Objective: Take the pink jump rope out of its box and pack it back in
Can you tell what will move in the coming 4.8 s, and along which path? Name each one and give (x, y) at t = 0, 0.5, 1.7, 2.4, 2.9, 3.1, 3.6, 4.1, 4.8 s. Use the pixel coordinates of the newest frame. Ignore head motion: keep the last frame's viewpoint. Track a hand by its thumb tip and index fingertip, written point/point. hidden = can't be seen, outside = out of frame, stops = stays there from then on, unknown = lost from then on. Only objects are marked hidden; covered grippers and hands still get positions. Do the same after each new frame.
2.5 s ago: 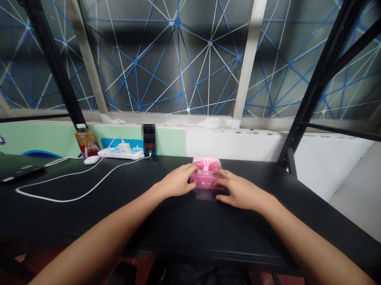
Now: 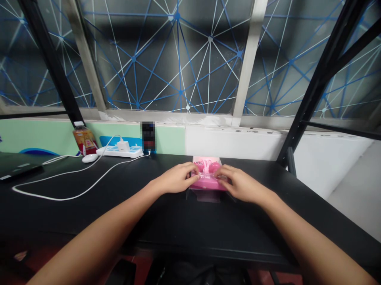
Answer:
clear plastic box: (207, 172) (207, 171) (205, 162) (205, 162) (207, 162) (207, 162) (203, 162) (204, 164) (208, 169)
pink cardboard tray with bear print: (207, 177) (204, 184) (207, 206) (207, 206) (206, 205) (207, 205) (208, 208) (208, 199) (208, 200)
pink jump rope: (207, 168) (205, 174) (205, 194) (208, 192) (207, 192) (207, 192) (206, 193) (207, 186) (208, 181)
left hand: (199, 177)/(201, 176) (197, 180)/(198, 176) (199, 180)/(198, 176) (202, 183)/(198, 177) (196, 171)/(199, 164) (194, 172)/(198, 167) (191, 172)/(196, 167) (190, 172)/(200, 169) (192, 176)/(204, 172)
right hand: (222, 183)/(215, 180) (214, 206)/(209, 206) (217, 187)/(216, 181) (213, 188)/(213, 182) (208, 209)/(196, 193) (208, 209)/(195, 193) (209, 212)/(196, 197) (208, 201)/(198, 190) (209, 263)/(195, 226)

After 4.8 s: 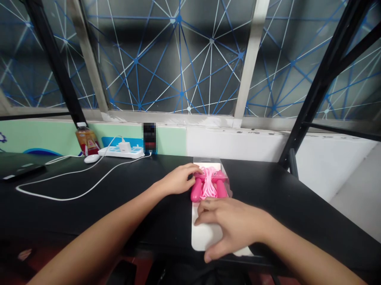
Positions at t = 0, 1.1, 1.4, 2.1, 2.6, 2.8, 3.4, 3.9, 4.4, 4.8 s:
pink cardboard tray with bear print: (209, 203) (209, 180) (210, 175) (212, 175) (208, 176) stops
pink jump rope: (209, 184) (209, 170) (209, 166) (212, 166) (208, 167) stops
left hand: (193, 178)/(205, 175) (201, 184)/(206, 175) (202, 181)/(206, 174) (202, 179)/(203, 175) (193, 182)/(200, 175) (193, 181)/(200, 176) (197, 184)/(203, 175) stops
right hand: (209, 266)/(195, 228) (220, 184)/(217, 173) (223, 190)/(218, 174) (227, 182)/(220, 175) (225, 185)/(217, 175) (227, 185)/(218, 176) (220, 200)/(217, 191) (221, 184)/(214, 177) stops

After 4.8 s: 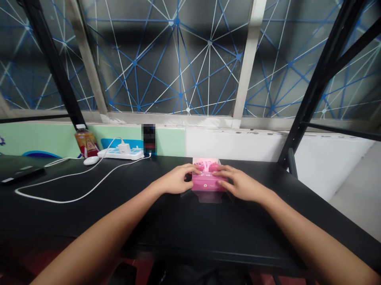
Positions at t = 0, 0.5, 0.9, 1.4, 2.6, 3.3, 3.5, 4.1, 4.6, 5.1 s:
clear plastic box: (207, 173) (207, 172) (207, 171) (208, 164) (205, 163) (206, 164) (204, 167) (202, 172) stops
pink cardboard tray with bear print: (207, 177) (207, 185) (206, 187) (208, 211) (208, 211) (210, 207) (211, 214) (202, 205) (203, 195) (204, 181)
pink jump rope: (207, 168) (206, 174) (206, 173) (207, 194) (207, 196) (207, 192) (207, 196) (201, 186) (203, 179) (202, 173)
left hand: (194, 183)/(203, 176) (197, 179)/(202, 176) (198, 178)/(200, 175) (197, 169)/(198, 166) (198, 187)/(196, 181) (191, 173)/(197, 165) (191, 174)/(194, 171) (188, 178)/(196, 174) (190, 178)/(198, 176) (191, 177)/(196, 177)
right hand: (222, 182)/(212, 176) (219, 208)/(209, 180) (214, 212)/(198, 212) (228, 236)/(207, 225) (211, 187)/(212, 179) (209, 208)/(197, 201) (211, 215)/(198, 207) (201, 237)/(192, 218) (206, 234)/(195, 210) (216, 197)/(208, 185)

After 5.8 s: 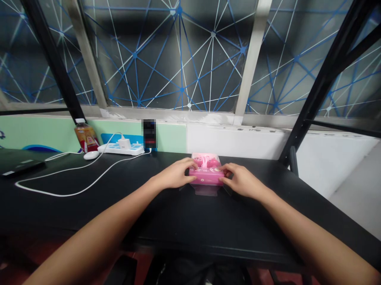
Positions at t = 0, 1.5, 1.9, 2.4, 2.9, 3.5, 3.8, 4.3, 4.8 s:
clear plastic box: (207, 168) (205, 168) (206, 169) (205, 170) (207, 169) (207, 168) (207, 162) (207, 159) (207, 158)
pink cardboard tray with bear print: (207, 173) (206, 172) (206, 174) (206, 174) (207, 175) (206, 183) (206, 197) (209, 207) (209, 207)
pink jump rope: (206, 164) (205, 164) (206, 164) (205, 164) (206, 164) (206, 170) (208, 179) (209, 192) (208, 191)
left hand: (196, 177)/(200, 169) (193, 178)/(199, 170) (194, 184)/(201, 170) (194, 179)/(199, 172) (192, 179)/(200, 173) (198, 176)/(200, 172) (199, 166)/(196, 165) (196, 163)/(195, 160) (198, 180)/(196, 177)
right hand: (221, 178)/(219, 172) (217, 196)/(214, 182) (219, 180)/(215, 177) (219, 179)/(211, 173) (220, 178)/(213, 174) (212, 205)/(205, 209) (213, 229)/(204, 235) (221, 176)/(218, 178) (216, 181)/(218, 177)

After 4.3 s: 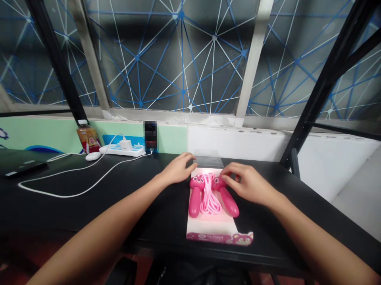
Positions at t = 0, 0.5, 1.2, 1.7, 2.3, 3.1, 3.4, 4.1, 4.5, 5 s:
pink cardboard tray with bear print: (211, 211) (211, 211) (211, 211) (210, 213) (211, 202) (208, 204) (207, 202) (207, 202) (207, 200) (208, 184)
pink jump rope: (210, 195) (209, 194) (208, 193) (207, 193) (208, 186) (209, 180) (207, 179) (208, 180) (207, 179) (208, 168)
left hand: (197, 165)/(196, 162) (199, 183)/(197, 180) (201, 183)/(198, 177) (192, 170)/(197, 164) (190, 173)/(200, 169) (194, 176)/(200, 170) (195, 175)/(199, 169) (197, 197)/(200, 167) (196, 181)/(201, 167) (193, 175)/(201, 174)
right hand: (223, 179)/(219, 181) (217, 184)/(219, 180) (209, 199)/(204, 186) (211, 214)/(198, 202) (210, 197)/(204, 187) (213, 260)/(201, 229) (213, 259)/(201, 229) (213, 259)/(202, 230) (211, 256)/(201, 225) (210, 213)/(204, 197)

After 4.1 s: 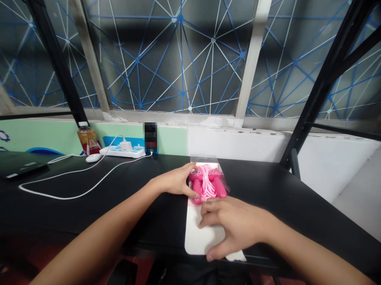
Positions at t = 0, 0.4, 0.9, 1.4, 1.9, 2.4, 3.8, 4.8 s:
pink cardboard tray with bear print: (207, 204) (207, 203) (207, 186) (208, 184) (208, 177) stops
pink jump rope: (207, 182) (207, 181) (207, 171) (208, 173) (208, 167) stops
left hand: (197, 199)/(200, 169) (195, 183)/(200, 169) (193, 177)/(200, 176) (193, 179)/(202, 177) (196, 185)/(202, 173) stops
right hand: (212, 261)/(201, 232) (210, 258)/(201, 227) (209, 215)/(203, 199) (219, 191)/(215, 172) (224, 182)/(221, 176) (228, 185)/(223, 175) (225, 181)/(224, 176) (224, 176)/(225, 177)

